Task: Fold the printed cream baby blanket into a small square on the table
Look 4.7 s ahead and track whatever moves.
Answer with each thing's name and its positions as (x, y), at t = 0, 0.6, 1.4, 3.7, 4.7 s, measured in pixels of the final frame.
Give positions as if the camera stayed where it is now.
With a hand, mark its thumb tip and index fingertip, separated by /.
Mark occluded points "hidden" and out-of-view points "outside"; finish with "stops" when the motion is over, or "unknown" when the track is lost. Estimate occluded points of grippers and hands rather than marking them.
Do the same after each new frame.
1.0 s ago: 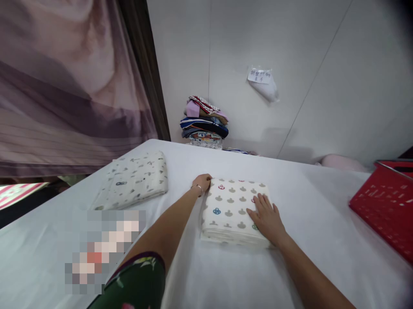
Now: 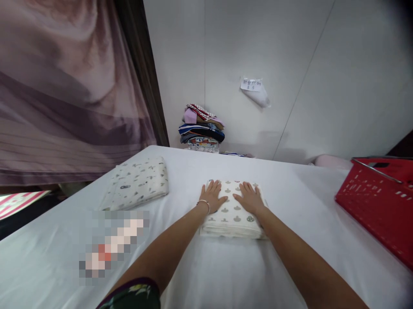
cream mushroom-print baby blanket: (232, 208) (236, 206) (238, 210) (233, 229) (231, 224)
left hand: (227, 197)/(221, 185) (214, 199)/(207, 189) (216, 213)/(207, 211) (205, 213)/(199, 220) (195, 210)/(196, 205)
right hand: (234, 194)/(240, 184) (258, 199)/(262, 191) (268, 215)/(274, 206) (255, 211)/(256, 209) unknown

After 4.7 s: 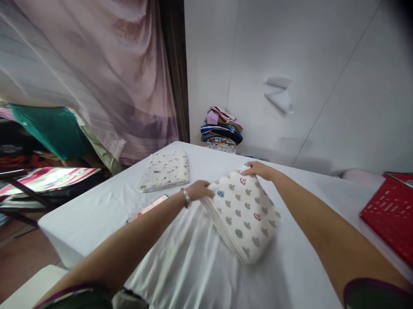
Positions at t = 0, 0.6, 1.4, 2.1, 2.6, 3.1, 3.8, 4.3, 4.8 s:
cream mushroom-print baby blanket: (243, 213) (234, 197) (235, 217) (232, 222) (233, 222) (232, 223) (231, 222) stops
left hand: (213, 195)/(213, 192) (217, 212)/(223, 209) (216, 241)/(217, 231) (214, 217)/(210, 219) (215, 217)/(210, 218) (214, 218)/(212, 222) (213, 214)/(207, 216) (209, 217)/(208, 217) (210, 214)/(206, 214)

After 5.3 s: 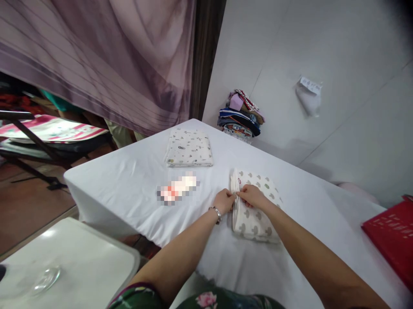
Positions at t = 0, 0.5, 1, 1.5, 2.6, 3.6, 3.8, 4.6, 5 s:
cream mushroom-print baby blanket: (256, 208) (255, 207) (256, 206) (262, 208) (267, 209) (297, 223) (299, 223) stops
left hand: (235, 197)/(233, 198) (234, 197)/(233, 199) (238, 193)/(233, 198) (234, 198)/(233, 199) (249, 202)/(242, 198) (265, 207)/(259, 207) (270, 208)/(264, 212) (272, 200)/(267, 201) (272, 207)/(268, 199)
right hand: (237, 194)/(242, 196) (238, 194)/(240, 196) (240, 200)/(236, 197) (242, 224)/(235, 214) (292, 209)/(291, 199) (319, 212)/(326, 208) (313, 206)/(317, 199) (278, 204)/(277, 195) (281, 205)/(277, 197)

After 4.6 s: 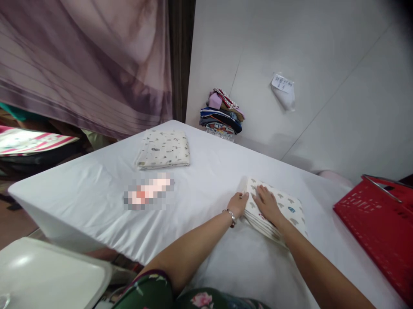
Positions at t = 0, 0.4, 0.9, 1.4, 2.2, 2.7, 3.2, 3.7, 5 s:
cream mushroom-print baby blanket: (275, 212) (274, 212) (271, 213) (272, 213) (274, 209) (272, 210) (245, 199) (232, 195) (233, 194)
left hand: (247, 194)/(244, 196) (247, 200)/(244, 193) (247, 201)/(248, 196) (247, 202)/(250, 197) (244, 203)/(244, 196) (254, 197)/(245, 196) (232, 182)/(224, 177) (222, 177)/(218, 172) (246, 242)/(253, 224)
right hand: (254, 197)/(255, 188) (257, 197)/(254, 190) (246, 187)/(251, 183) (253, 188)/(254, 184) (260, 204)/(255, 199) (301, 218)/(303, 219) (286, 219)/(285, 214) (261, 219)/(258, 214) (252, 227)/(251, 230)

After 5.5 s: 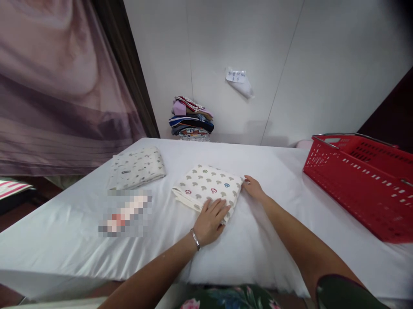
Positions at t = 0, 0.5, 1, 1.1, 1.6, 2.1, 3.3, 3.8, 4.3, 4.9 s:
left hand: (222, 225)/(230, 208) (225, 226)/(231, 212) (227, 226)/(231, 212) (228, 229)/(232, 213) (180, 198)/(183, 198) (175, 192)/(175, 191) (185, 199)/(189, 196) (188, 198)/(191, 198) (187, 203)/(192, 198) (186, 201)/(193, 199)
right hand: (243, 185)/(244, 176) (245, 183)/(240, 179) (222, 191)/(223, 181) (222, 191)/(223, 182) (199, 206)/(200, 204) (201, 204)/(199, 206) (200, 206)/(202, 207) (201, 205)/(201, 207) (201, 208)/(201, 209) (201, 209)/(200, 209)

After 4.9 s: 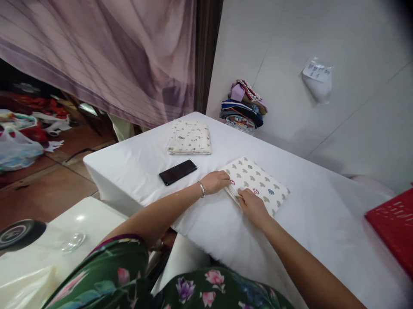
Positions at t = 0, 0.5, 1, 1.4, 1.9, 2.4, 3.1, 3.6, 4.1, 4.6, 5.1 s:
cream mushroom-print baby blanket: (255, 185) (254, 185) (254, 185) (254, 186) (255, 189) (257, 191) (258, 191) (249, 189) (262, 191) (274, 193) (272, 195)
left hand: (229, 184)/(234, 185) (229, 187)/(234, 184) (226, 185)/(230, 185) (228, 187)/(231, 184) (227, 188)/(228, 188) (240, 184)/(236, 172) (239, 183)/(237, 173) (232, 166)/(226, 167) (241, 180)/(232, 181) (247, 183)/(239, 181) (251, 186)/(239, 179)
right hand: (240, 198)/(238, 197) (241, 197)/(239, 198) (238, 200)/(238, 199) (240, 200)/(239, 198) (240, 201)/(236, 202) (242, 209)/(235, 200) (257, 227)/(254, 213) (281, 194)/(282, 195) (288, 186)/(289, 183) (263, 185)/(264, 178) (253, 177)/(254, 171)

